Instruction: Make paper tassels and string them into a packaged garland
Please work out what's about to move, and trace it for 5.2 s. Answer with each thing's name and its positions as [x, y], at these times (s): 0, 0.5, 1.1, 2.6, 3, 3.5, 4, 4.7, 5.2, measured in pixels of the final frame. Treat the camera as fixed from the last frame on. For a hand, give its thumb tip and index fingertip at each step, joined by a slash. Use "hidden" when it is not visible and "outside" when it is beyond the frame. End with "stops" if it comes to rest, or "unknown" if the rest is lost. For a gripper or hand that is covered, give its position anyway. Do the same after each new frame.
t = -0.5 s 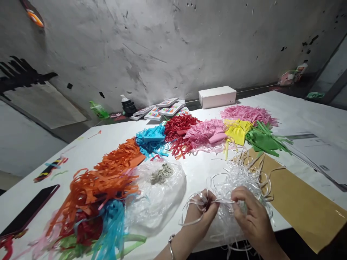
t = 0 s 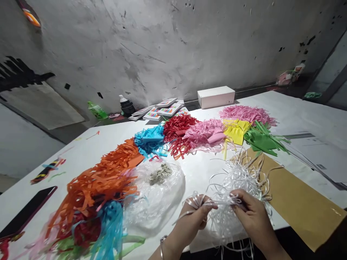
long white ribbon strand: [197, 202] [188, 196] [165, 190] [202, 209] [200, 208] [201, 209] stops
left hand: [211, 203]/[211, 212] [193, 201]/[200, 202] [166, 187]/[169, 192] [227, 209]/[226, 209] [222, 211]/[226, 215] [217, 210]/[220, 209] [222, 211]/[225, 211] [224, 217]/[223, 215] [226, 219]/[226, 215]
right hand: [233, 201]/[230, 199] [245, 200]/[232, 193] [260, 193]/[247, 187] [231, 207]/[231, 220] [230, 207]/[230, 215] [234, 207]/[234, 215] [230, 206]/[231, 215] stops

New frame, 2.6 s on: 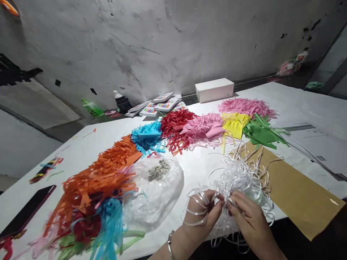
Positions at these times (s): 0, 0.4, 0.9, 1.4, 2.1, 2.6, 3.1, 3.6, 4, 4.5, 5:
tangled bundle of white ribbon: [240, 186] [239, 187] [239, 187] [239, 187] [239, 187] [240, 186] [240, 186] [240, 186] [240, 185] [239, 186] [233, 189]
left hand: [224, 204]/[223, 204] [220, 206]/[223, 209] [215, 204]/[218, 203] [219, 205]/[223, 205] [221, 211]/[221, 209] [223, 213]/[224, 209] [224, 205]/[222, 204] [223, 208]/[222, 208] [222, 209]/[221, 207] [224, 206]/[215, 207] [223, 204]/[215, 207]
right hand: [228, 201]/[228, 214] [228, 202]/[227, 209] [231, 201]/[232, 210] [228, 201]/[228, 209] [226, 203]/[228, 211] [228, 202]/[228, 208] [230, 201]/[231, 208] [227, 201]/[224, 204] [229, 204]/[227, 206] [227, 201]/[227, 208] [233, 192]/[232, 197]

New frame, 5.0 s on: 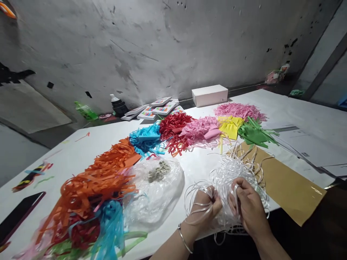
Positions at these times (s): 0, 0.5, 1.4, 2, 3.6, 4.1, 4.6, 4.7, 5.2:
tangled bundle of white ribbon: [232, 183] [231, 188] [235, 187] [230, 192] hidden [239, 185] [256, 161] [263, 161] [257, 170]
long white ribbon strand: [200, 200] [200, 197] [198, 201] [199, 193] [190, 182] [190, 196] [106, 194] [125, 199] [102, 206]
left hand: [224, 198]/[216, 202] [229, 198]/[227, 199] [224, 201]/[218, 199] [214, 190]/[206, 193] [189, 173]/[188, 183] [192, 186]/[194, 195] [106, 181]/[111, 189] [137, 188]/[144, 192] [128, 185]/[139, 180]
right hand: [233, 185]/[232, 191] [235, 183]/[235, 183] [227, 199]/[226, 194] [241, 185]/[242, 184] unknown

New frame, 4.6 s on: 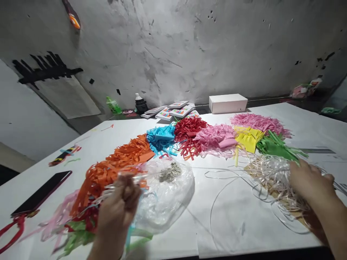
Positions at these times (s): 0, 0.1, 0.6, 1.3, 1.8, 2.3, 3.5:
tangled bundle of white ribbon: [279, 181] [291, 182] [282, 191] stops
long white ribbon strand: [127, 184] [144, 193] [123, 195] [198, 207] [210, 203] [214, 195] [185, 217]
left hand: [129, 171]/[132, 180] [156, 184]/[161, 190] [149, 180]/[158, 176] [203, 198]/[205, 205] [214, 174]/[221, 184] [221, 187]/[211, 200] [150, 183]/[158, 187]
right hand: [293, 165]/[281, 163] [263, 173]/[254, 162] [217, 195]/[219, 205] [218, 200]/[225, 211] [265, 163]/[262, 169] [233, 197]/[227, 176] [211, 188]/[210, 187]

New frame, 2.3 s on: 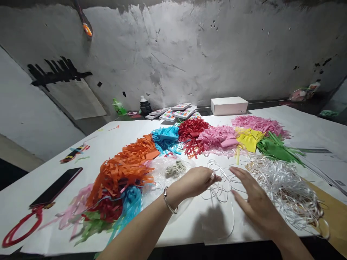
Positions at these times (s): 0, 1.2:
long white ribbon strand: [218, 186] [192, 205]
left hand: [224, 179]/[215, 191] [162, 174]/[167, 179]
right hand: [235, 189]/[229, 170] [215, 181]/[213, 181]

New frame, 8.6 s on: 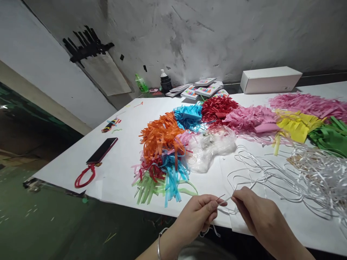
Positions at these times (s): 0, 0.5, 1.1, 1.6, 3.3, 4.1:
long white ribbon strand: [230, 202] [231, 206] [231, 211] [237, 200] [210, 170] [196, 169]
thin metal needle: [221, 196] [227, 217] [229, 209] [249, 197] hidden hidden
light green paper tassel: [149, 188] [149, 188] [149, 188] [149, 188] [156, 190] [144, 194]
left hand: [220, 200]/[228, 205] [229, 220]/[237, 238] [228, 210]/[230, 227] [217, 197]/[219, 208] [146, 183]/[151, 179] [134, 191]/[141, 191]
right hand: [237, 201]/[233, 203] [237, 206]/[234, 211] [232, 211]/[223, 199] [257, 194]/[259, 201] [175, 188]/[165, 182] [163, 166]/[166, 170]

